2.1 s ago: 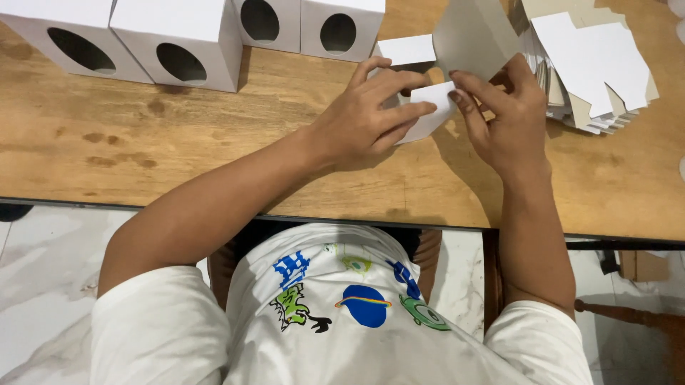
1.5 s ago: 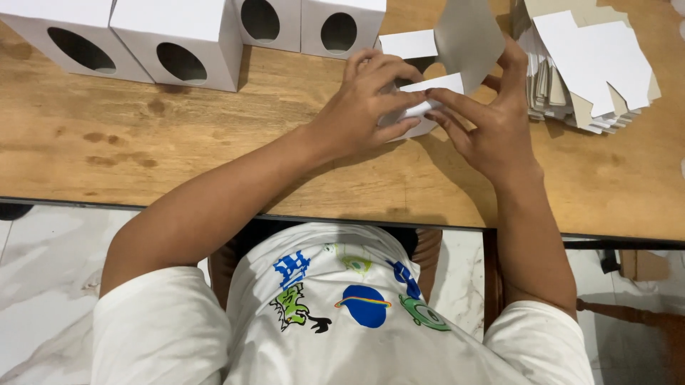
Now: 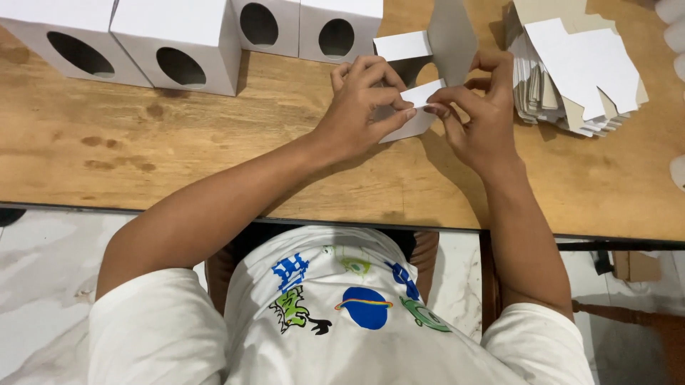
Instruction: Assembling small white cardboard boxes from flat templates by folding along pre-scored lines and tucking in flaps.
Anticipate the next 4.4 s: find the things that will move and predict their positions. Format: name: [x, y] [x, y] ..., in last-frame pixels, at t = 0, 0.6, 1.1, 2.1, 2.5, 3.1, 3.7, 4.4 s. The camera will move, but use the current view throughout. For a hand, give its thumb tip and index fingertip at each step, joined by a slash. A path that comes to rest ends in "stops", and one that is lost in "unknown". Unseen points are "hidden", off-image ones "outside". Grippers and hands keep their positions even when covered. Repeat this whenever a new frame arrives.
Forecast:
white cardboard box with oval window: [417, 80] [417, 77] [422, 85] [419, 121] [419, 108] [417, 107] [417, 103] [398, 102]
left hand: [416, 114]/[407, 117] [415, 118]/[413, 111] [392, 80]/[399, 53] [402, 100]/[406, 69] [403, 92]/[414, 63] [415, 122]/[423, 109] [415, 118]/[424, 110] [412, 129]/[417, 80]
right hand: [433, 92]/[432, 97] [442, 97]/[443, 89] [471, 81]/[503, 61] [459, 128]/[449, 123] [431, 141]/[428, 110] [424, 114]/[421, 108] [467, 117]/[435, 111] [435, 107]/[435, 91]

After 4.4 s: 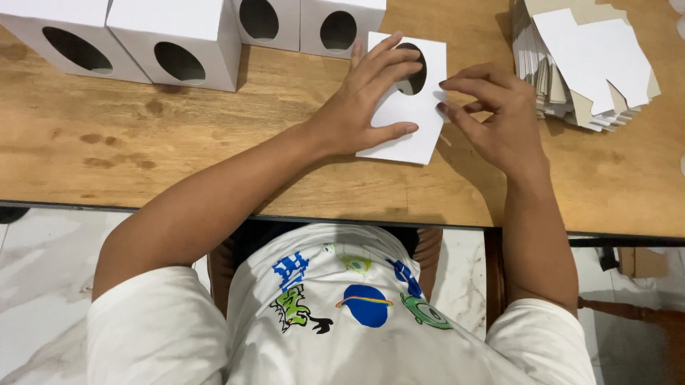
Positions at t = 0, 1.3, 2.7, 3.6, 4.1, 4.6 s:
white cardboard box with oval window: [402, 98] [425, 88] [426, 109] stops
left hand: [417, 126]/[422, 76] [426, 116]/[423, 111] [417, 141]/[417, 53] [415, 137]/[428, 78] [417, 142]/[429, 75] [411, 144]/[429, 80]
right hand: [440, 103]/[441, 87] [436, 103]/[434, 99] [453, 120]/[451, 86] [439, 123]/[431, 112] [419, 124]/[418, 120] [435, 138]/[416, 126]

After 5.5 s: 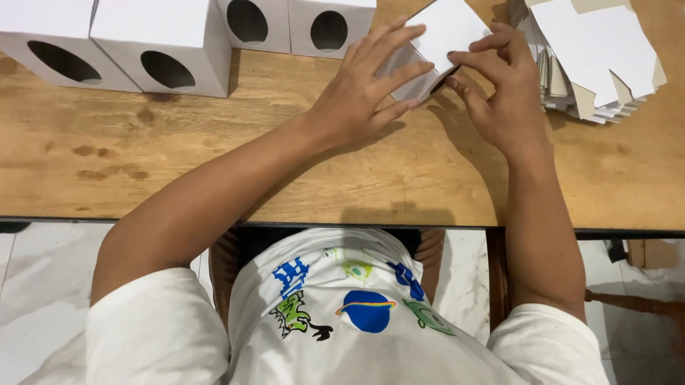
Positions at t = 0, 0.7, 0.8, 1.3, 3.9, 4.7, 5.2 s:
white cardboard box with oval window: [439, 51] [438, 50] [435, 57] [269, 69] hidden outside outside
white cardboard box template with oval cutout: [594, 48] [594, 48] [594, 48] hidden hidden [348, 169] [346, 174]
left hand: [420, 103]/[429, 68] [434, 86]/[422, 76] [424, 98]/[415, 85] [258, 87]/[258, 96] [445, 45]/[416, 0] [325, 128]/[331, 118] [261, 122]/[340, 123]
right hand: [448, 77]/[449, 58] [449, 65]/[450, 50] [444, 79]/[449, 54] [335, 92]/[315, 62] [676, 113]/[633, 98] [404, 173]/[393, 120] [374, 209]/[360, 132]

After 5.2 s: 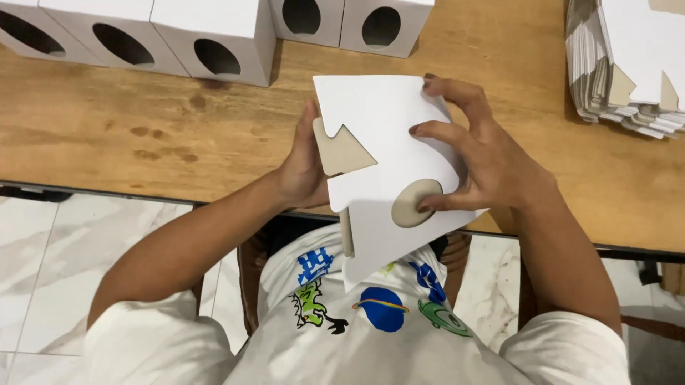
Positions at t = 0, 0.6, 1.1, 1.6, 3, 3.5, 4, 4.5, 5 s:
white cardboard box template with oval cutout: [391, 171] [391, 154] [403, 154] [413, 157] [394, 150] [395, 139] [405, 140] [400, 142] [399, 145]
left hand: [315, 114]/[391, 120] [341, 139]/[380, 145] [352, 123]/[368, 120] [370, 171]/[352, 72] [385, 189]/[393, 178] [389, 176]/[397, 179] [384, 183]/[391, 173] [374, 188]/[385, 164] [367, 199]/[398, 165]
right hand: [418, 209]/[415, 130] [408, 185]/[425, 108] [428, 167]/[440, 94] [437, 165]/[438, 93] [420, 165]/[424, 139] [419, 151]/[419, 149] [402, 166]/[405, 173] [394, 188]/[401, 189] [438, 163]/[439, 173]

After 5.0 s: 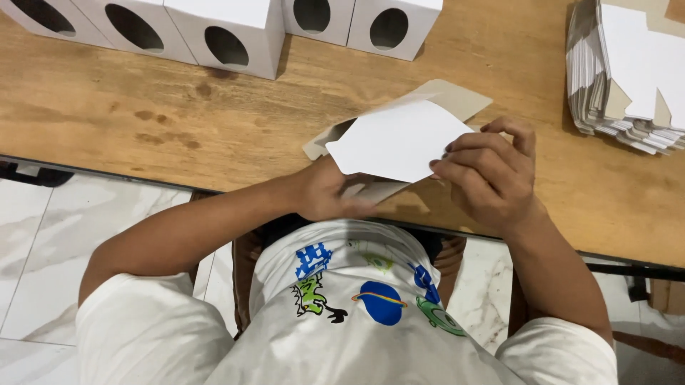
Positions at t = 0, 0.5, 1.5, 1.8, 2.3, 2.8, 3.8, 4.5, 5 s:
white cardboard box template with oval cutout: [401, 141] [434, 104] [408, 126] [416, 124] [423, 120] [418, 119] [453, 127] [431, 113] [479, 102]
left hand: [367, 192]/[399, 162] [367, 176]/[393, 161] [384, 158]/[396, 156] [370, 166]/[380, 168] [382, 189]/[400, 168] [368, 158]/[411, 142] [378, 191]/[385, 166] [388, 173]/[413, 138] [386, 193]/[357, 106]
right hand: [439, 159]/[439, 170] [429, 180]/[444, 149] [430, 140]/[434, 142] [447, 140]/[450, 147] [424, 177]/[432, 159] [413, 176]/[417, 177] [525, 133]/[518, 128] [406, 145]/[421, 102] [492, 126]/[563, 87]

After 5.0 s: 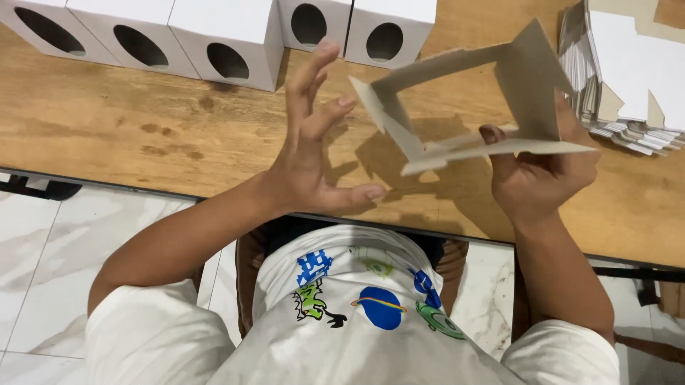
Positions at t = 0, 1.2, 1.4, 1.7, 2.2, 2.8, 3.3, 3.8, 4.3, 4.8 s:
white cardboard box template with oval cutout: [471, 107] [466, 158] [450, 164] [431, 164] [436, 151] [444, 141] [444, 125] [446, 120] [444, 123] [458, 123]
left hand: [383, 196]/[351, 113] [416, 129]/[403, 93] [376, 135]/[364, 106] [368, 133]/[349, 110] [382, 116]/[356, 101] [428, 209]/[430, 126] [434, 204]/[416, 165] [430, 181]/[413, 151] [429, 199]/[406, 158] [439, 243]/[406, 180]
right hand: [485, 129]/[550, 90] [534, 194]/[523, 164] [523, 200]/[535, 154] [446, 213]/[467, 196] [443, 187]/[435, 172] [453, 198]/[454, 144] [463, 180]/[455, 140] [464, 158]/[466, 150] [445, 174]/[453, 162] [426, 202]/[429, 196]

